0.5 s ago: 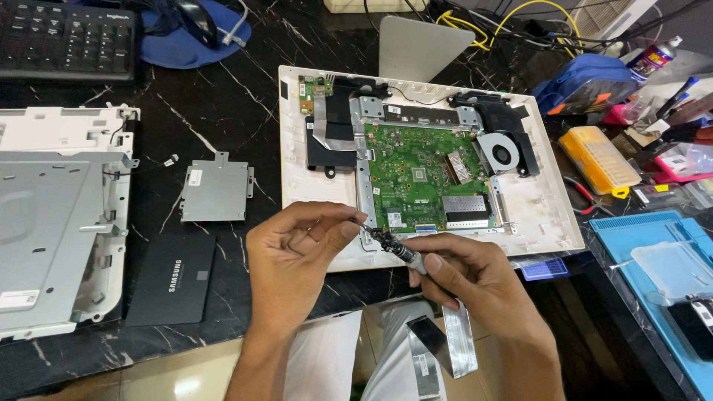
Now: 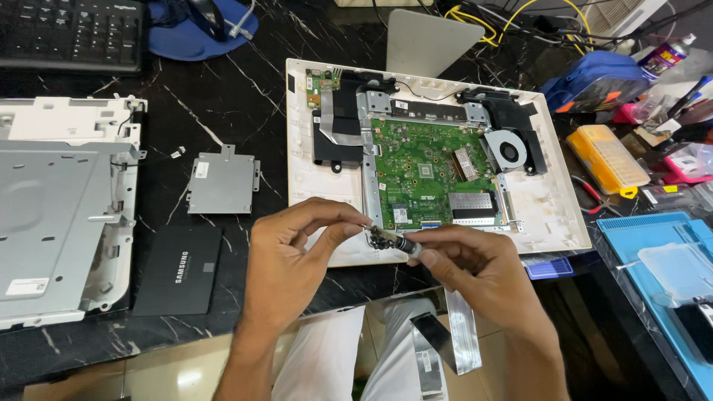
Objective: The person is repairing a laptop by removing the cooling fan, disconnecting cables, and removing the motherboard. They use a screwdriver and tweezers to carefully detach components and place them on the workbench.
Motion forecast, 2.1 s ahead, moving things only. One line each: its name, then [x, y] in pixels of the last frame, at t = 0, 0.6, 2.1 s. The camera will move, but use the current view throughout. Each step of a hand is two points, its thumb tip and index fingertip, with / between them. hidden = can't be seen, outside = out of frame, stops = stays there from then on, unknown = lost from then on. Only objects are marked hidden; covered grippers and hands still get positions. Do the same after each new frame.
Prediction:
screwdriver with screws clinging to its tip: [408, 246] [388, 234] [429, 194]
black Samsung SSD: [179, 270] hidden [348, 243]
left hand: [359, 223]/[365, 222] [258, 248]/[204, 204] [275, 196]/[195, 148]
right hand: [424, 258]/[410, 238] [406, 246]/[396, 229] [385, 211]/[412, 226]

